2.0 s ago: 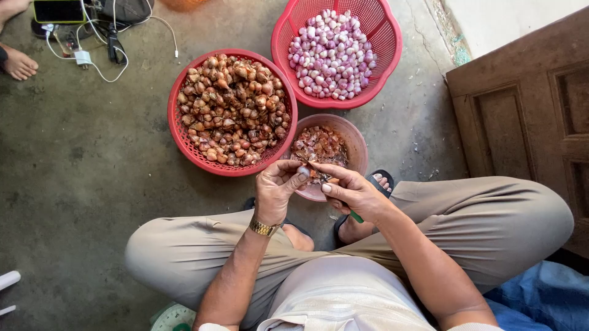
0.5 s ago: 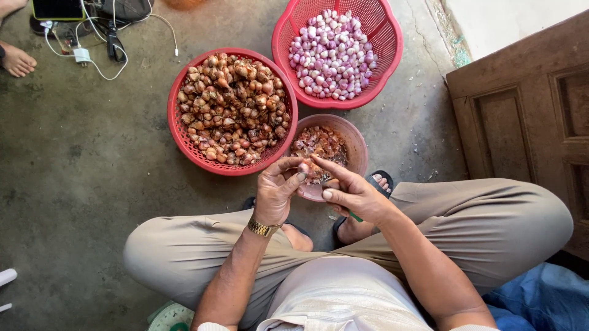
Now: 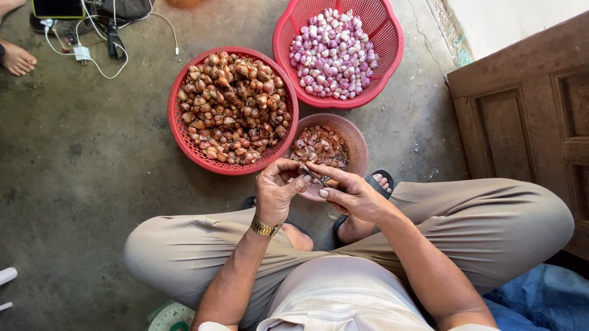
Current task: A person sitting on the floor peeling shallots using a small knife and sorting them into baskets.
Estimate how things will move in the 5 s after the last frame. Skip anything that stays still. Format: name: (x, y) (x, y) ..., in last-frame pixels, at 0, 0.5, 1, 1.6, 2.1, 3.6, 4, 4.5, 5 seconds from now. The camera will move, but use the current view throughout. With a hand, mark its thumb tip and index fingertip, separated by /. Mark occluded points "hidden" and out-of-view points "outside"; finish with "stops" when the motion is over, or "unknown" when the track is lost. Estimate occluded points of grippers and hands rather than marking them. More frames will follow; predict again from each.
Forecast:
small purple shallot: (304, 175) (301, 165) (301, 169) (304, 169) (306, 167) (201, 121) (319, 20) (336, 121) (300, 169)
left hand: (309, 177)/(300, 166) (299, 173)/(297, 158) (308, 175)/(293, 167) (307, 176)/(302, 162) (303, 170)/(303, 157) (200, 118)/(193, 116) (315, 25)/(311, 10) (336, 129)/(333, 112) (307, 177)/(299, 168)
right hand: (322, 193)/(310, 165) (330, 184)/(318, 151) (322, 192)/(311, 163) (326, 190)/(314, 155) (329, 181)/(317, 157) (329, 171)/(326, 146) (326, 171)/(320, 150) (334, 171)/(327, 148) (324, 189)/(310, 164)

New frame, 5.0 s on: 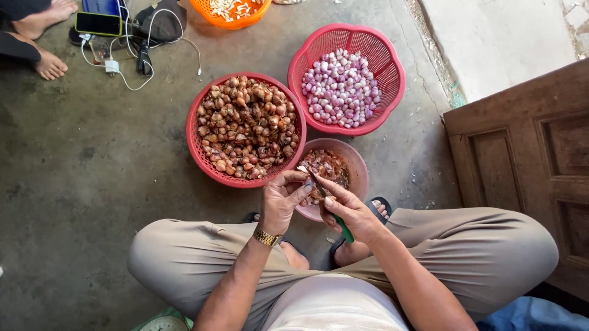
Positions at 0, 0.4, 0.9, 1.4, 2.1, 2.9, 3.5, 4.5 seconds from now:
small green-handled knife: (330, 205) (333, 206) (331, 206) (339, 197) (333, 197) (329, 202) (333, 203) (331, 210)
small purple shallot: (306, 181) (306, 181) (307, 182) (331, 123) hidden hidden hidden hidden
small brown-skinned shallot: hidden hidden hidden hidden hidden (298, 171) (305, 180) (308, 185)
left hand: (312, 188)/(306, 180) (307, 186)/(304, 178) (310, 187)/(304, 181) (309, 120)/(313, 113) (269, 138)/(262, 133) (301, 172)/(298, 162) (306, 185)/(305, 175) (312, 191)/(305, 177)
right hand: (328, 200)/(317, 176) (329, 200)/(319, 175) (326, 196)/(317, 175) (338, 179)/(328, 171) (317, 196)/(319, 168) (328, 193)/(314, 171) (334, 194)/(321, 173) (330, 203)/(316, 178)

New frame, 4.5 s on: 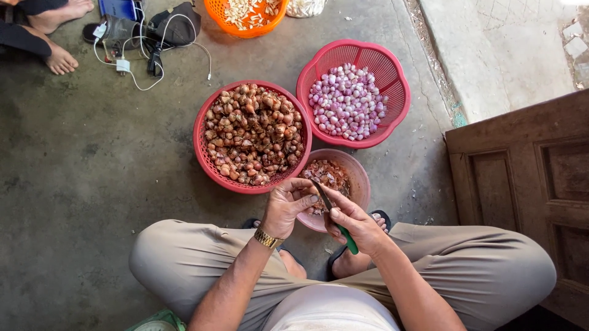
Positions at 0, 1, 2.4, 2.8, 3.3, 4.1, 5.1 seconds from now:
small green-handled knife: (335, 217) (339, 220) (342, 209) (341, 207) (342, 211) (347, 204) (341, 214)
small brown-skinned shallot: (313, 192) (315, 194) (322, 187) (321, 185) (320, 184) (325, 201) (314, 186)
left hand: (316, 198)/(310, 184) (320, 200)/(312, 189) (322, 193)/(322, 185) (319, 192)/(320, 184) (319, 190)/(315, 179) (325, 209)/(322, 198) (314, 190)/(311, 183)
right hand: (334, 211)/(321, 185) (331, 217)/(320, 187) (335, 204)/(330, 185) (338, 201)/(330, 183) (338, 208)/(332, 175) (334, 204)/(339, 170) (336, 209)/(325, 183)

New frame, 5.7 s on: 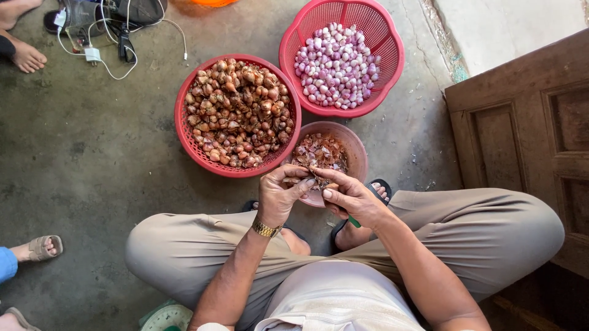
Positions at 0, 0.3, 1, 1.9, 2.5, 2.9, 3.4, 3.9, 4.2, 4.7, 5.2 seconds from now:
right hand: (327, 192)/(314, 169) (332, 185)/(319, 163) (325, 196)/(314, 164) (320, 194)/(310, 168) (327, 183)/(318, 161) (326, 191)/(318, 157) (322, 196)/(313, 161) (322, 193)/(312, 165) (328, 186)/(319, 160) stops

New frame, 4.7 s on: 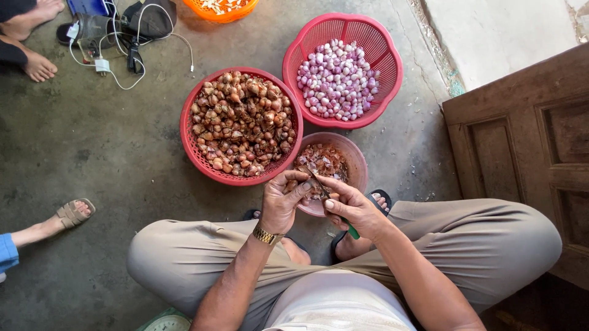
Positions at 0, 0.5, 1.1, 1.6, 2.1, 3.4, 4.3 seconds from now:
small green-handled knife: (332, 202) (333, 199) (334, 198) (339, 186) (343, 190) (362, 197) (343, 181)
left hand: (309, 184)/(305, 178) (308, 184)/(306, 178) (304, 185)/(304, 176) (302, 176)/(306, 168) (304, 136)/(309, 121) (329, 173)/(325, 166) (331, 175)/(320, 168)
right hand: (328, 203)/(317, 176) (330, 200)/(320, 174) (331, 198)/(320, 172) (336, 182)/(331, 155) (328, 183)/(324, 179) (355, 188)/(340, 165) (338, 181)/(326, 165)

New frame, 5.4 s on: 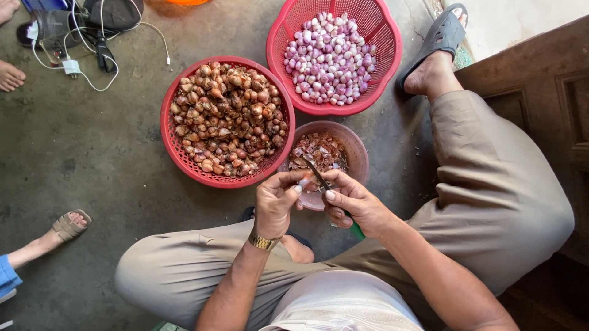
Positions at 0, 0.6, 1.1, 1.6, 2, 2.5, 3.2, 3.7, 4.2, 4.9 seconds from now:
small green-handled knife: (333, 197) (337, 208) (338, 208) (340, 207) (336, 203) (340, 203) (342, 194) (339, 204) (338, 203) (344, 193)
small brown-skinned shallot: (301, 185) (303, 181) (302, 182) (306, 181) (305, 183) (308, 181) (301, 176) (307, 180) (308, 180) (308, 163)
left hand: (301, 186)/(303, 176) (303, 185)/(299, 175) (303, 185)/(298, 176) (309, 186)/(299, 178) (308, 186)/(297, 179) (311, 187)/(302, 173) (298, 180)/(298, 168) (306, 185)/(302, 176) (308, 185)/(302, 178) (304, 165)/(302, 159)
right hand: (330, 193)/(319, 175) (327, 205)/(312, 177) (326, 206)/(311, 178) (328, 208)/(313, 173) (327, 206)/(312, 177) (331, 204)/(315, 168) (334, 191)/(324, 156) (330, 205)/(314, 175) (327, 206)/(314, 175) (333, 185)/(331, 152)

